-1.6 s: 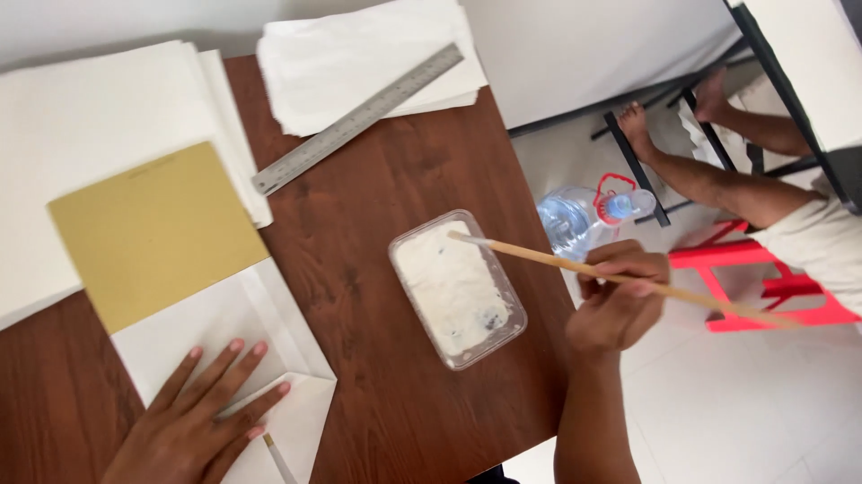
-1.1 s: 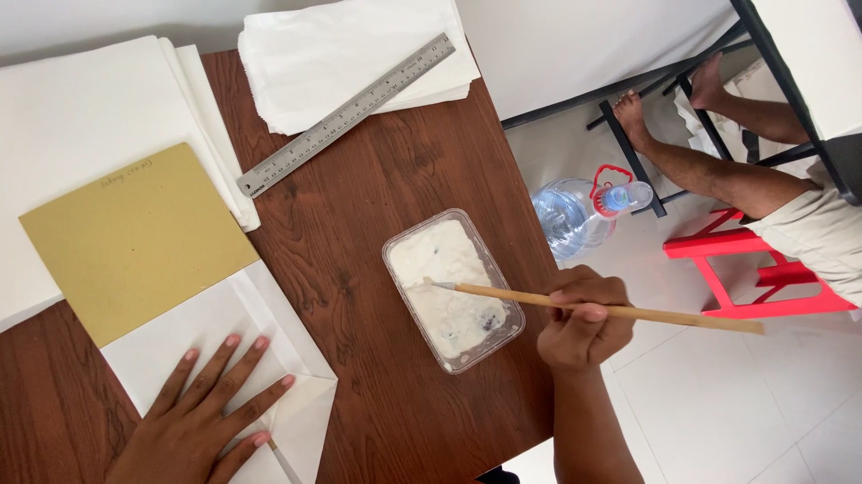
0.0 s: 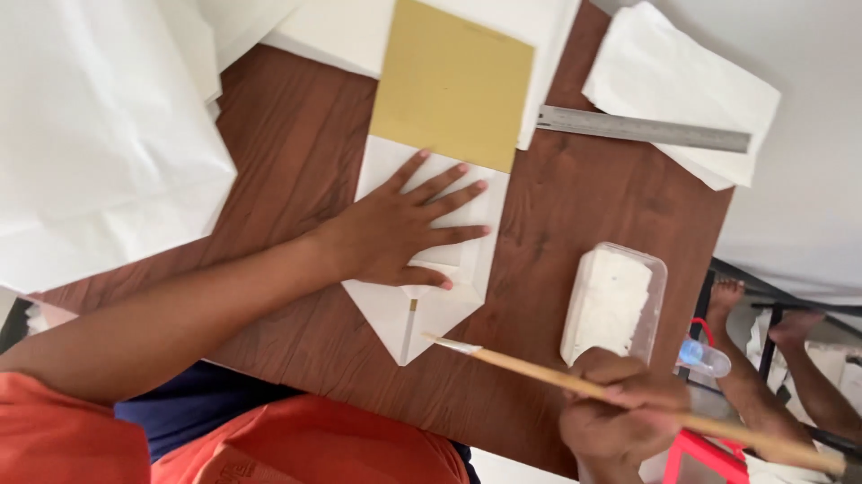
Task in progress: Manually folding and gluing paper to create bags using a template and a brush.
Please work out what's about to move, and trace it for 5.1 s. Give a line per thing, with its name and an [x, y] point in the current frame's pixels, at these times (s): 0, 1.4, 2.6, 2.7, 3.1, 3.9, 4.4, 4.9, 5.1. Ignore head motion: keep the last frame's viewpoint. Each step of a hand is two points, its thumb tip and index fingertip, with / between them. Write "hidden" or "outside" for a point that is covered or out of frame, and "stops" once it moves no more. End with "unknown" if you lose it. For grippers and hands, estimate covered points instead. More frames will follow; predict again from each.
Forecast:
wooden glue brush: [630, 402] [509, 411] [496, 414] [500, 414] [503, 423] [551, 416] [575, 421] [561, 406] [546, 400]
right hand: [659, 424]/[621, 393] [564, 443]/[526, 411] [530, 432]/[511, 423] [542, 437]/[527, 430] [528, 432]/[532, 436] [595, 436]/[559, 406] [603, 439]/[549, 417] [573, 419]/[528, 397] [563, 413]/[523, 386]

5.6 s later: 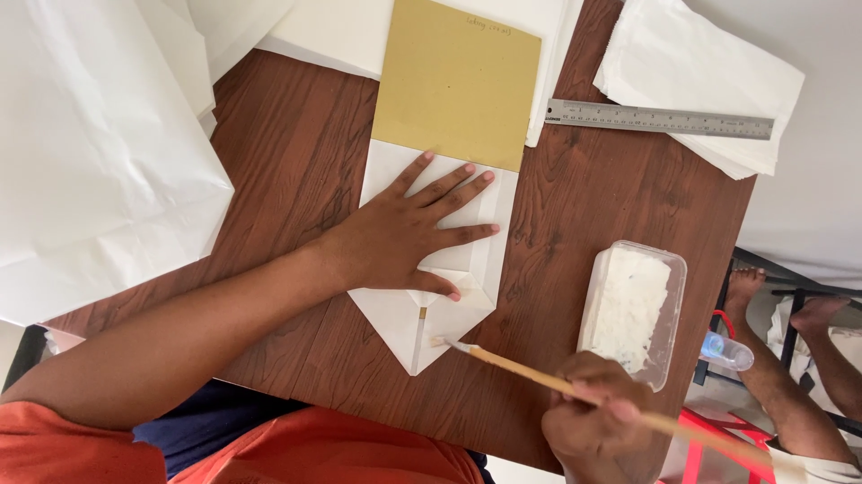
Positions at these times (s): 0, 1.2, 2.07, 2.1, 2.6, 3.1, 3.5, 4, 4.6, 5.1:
wooden glue brush: [620, 407] [826, 461] [860, 414] [845, 404] [834, 411] [578, 444] [552, 431] [522, 423] [538, 433] [552, 428]
left hand: [462, 297]/[500, 226] [482, 302]/[452, 279] [444, 292]/[453, 277] [444, 292]/[453, 277] [442, 294]/[450, 280] [437, 303]/[441, 281] stops
right hand: [601, 396]/[574, 398] [800, 483]/[744, 422] [835, 400]/[764, 371] [830, 396]/[760, 367] outside/[799, 399] outside/[580, 460] [546, 430]/[572, 463] [530, 430]/[549, 455] [549, 443]/[566, 459] [602, 469]/[557, 431]

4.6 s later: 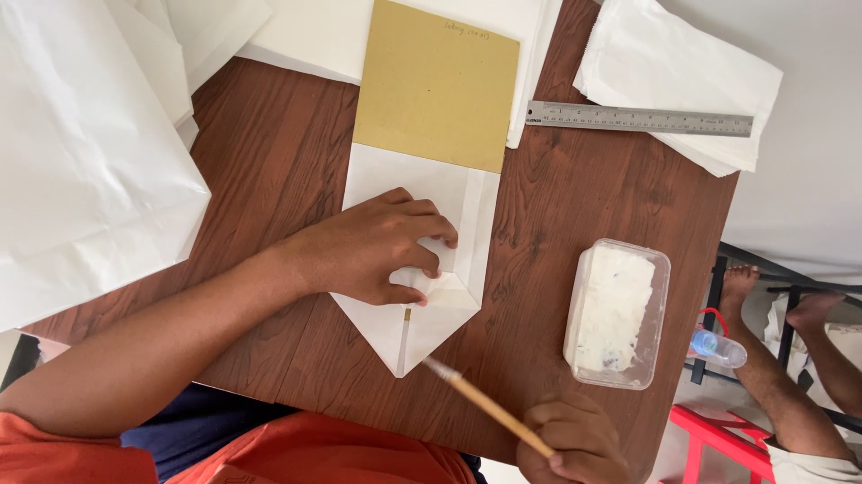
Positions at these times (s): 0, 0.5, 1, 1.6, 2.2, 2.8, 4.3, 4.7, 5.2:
wooden glue brush: [520, 430] [532, 424] [559, 434] [599, 391] [673, 342] [649, 325] [653, 340] stops
white paper bag: [415, 255] [415, 255] [417, 255] [418, 256] [402, 263] [395, 250] [407, 256] [401, 250] [386, 258]
left hand: [423, 304]/[427, 281] [423, 303]/[428, 280] [423, 286]/[429, 282] [421, 288]/[428, 281] [397, 310]/[420, 289] [397, 280]/[420, 276] [398, 303]/[425, 290] [399, 303]/[426, 289] [397, 318]/[397, 320]
right hand: [535, 441]/[551, 457] [585, 465]/[542, 429] [568, 449]/[525, 419] [644, 392]/[598, 380] [733, 346]/[703, 357] [689, 327]/[653, 354] [360, 380]/[381, 371] [373, 370]/[376, 374] [385, 374]/[386, 366]

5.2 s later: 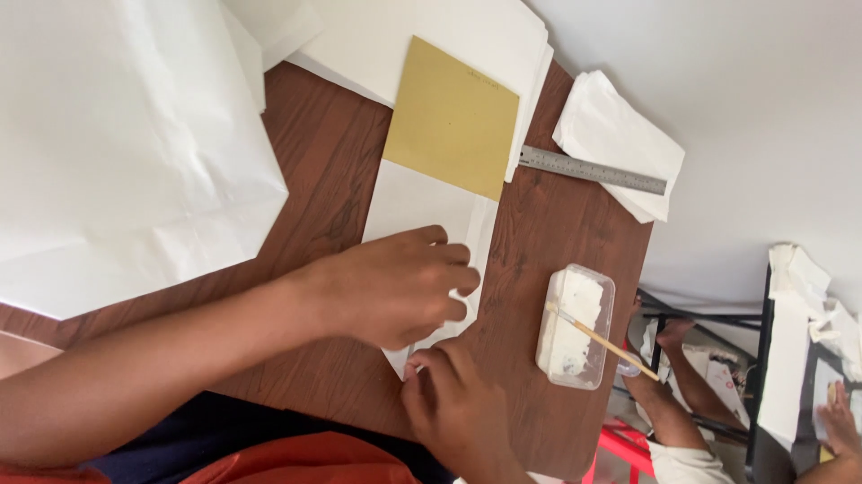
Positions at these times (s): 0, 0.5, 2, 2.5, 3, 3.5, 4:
white paper bag: [422, 262] [434, 266] [438, 269] [437, 268] [433, 267] stops
left hand: [432, 315]/[431, 317] [411, 367]/[400, 376] [397, 351]/[401, 345] [420, 342]/[409, 337] [419, 326]/[406, 328] [421, 322]/[397, 329] [413, 319]/[388, 322]
right hand: [415, 367]/[416, 359] [477, 315]/[477, 316] [443, 356]/[450, 353] [442, 344]/[448, 341] [437, 335]/[445, 332] [432, 329]/[440, 327] [429, 323]/[443, 320]

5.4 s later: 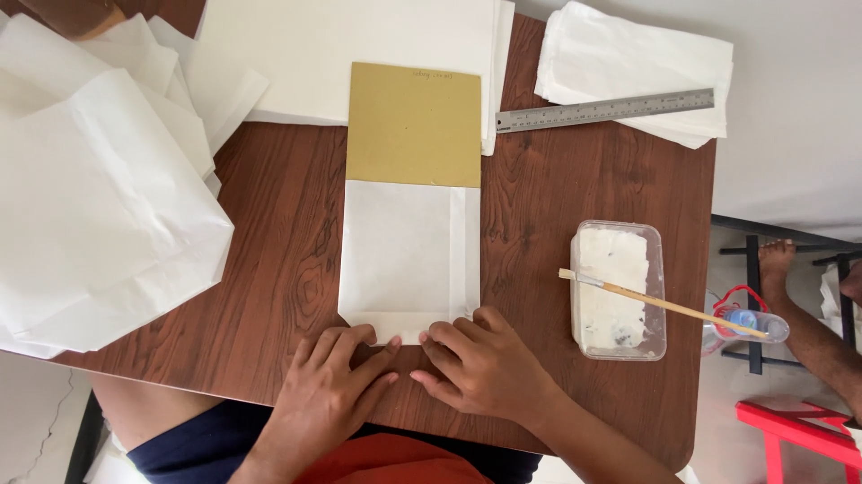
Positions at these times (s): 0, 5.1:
yellow cardboard template: [415, 126] [49, 379]
left hand: [392, 373]/[397, 345] outside/[257, 424]

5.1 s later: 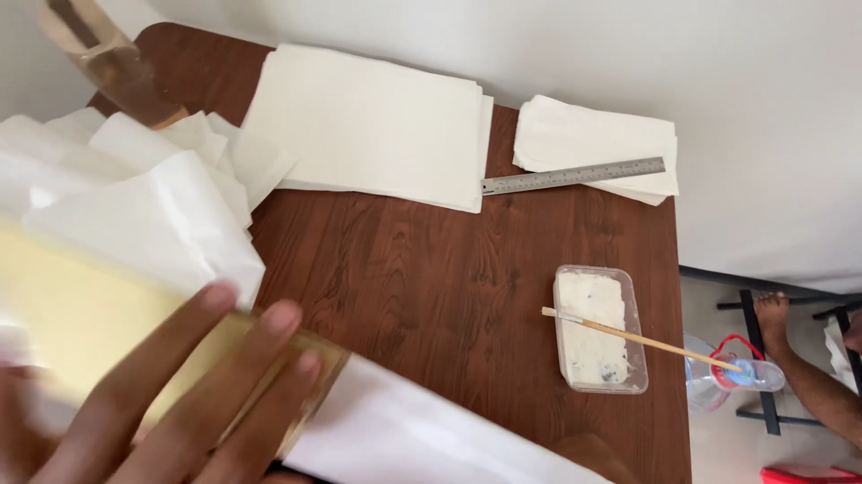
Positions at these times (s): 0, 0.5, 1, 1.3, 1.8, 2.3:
white paper bag: hidden outside [754, 381] [672, 345] [516, 339] [407, 344]
yellow cardboard template: [162, 343] [213, 374] [243, 392] [320, 310] [407, 334] [407, 334]
left hand: outside/[311, 360] [300, 437]/[219, 442] [306, 318]/[202, 337] [473, 356]/[413, 338] outside/[525, 469] [360, 457]/outside

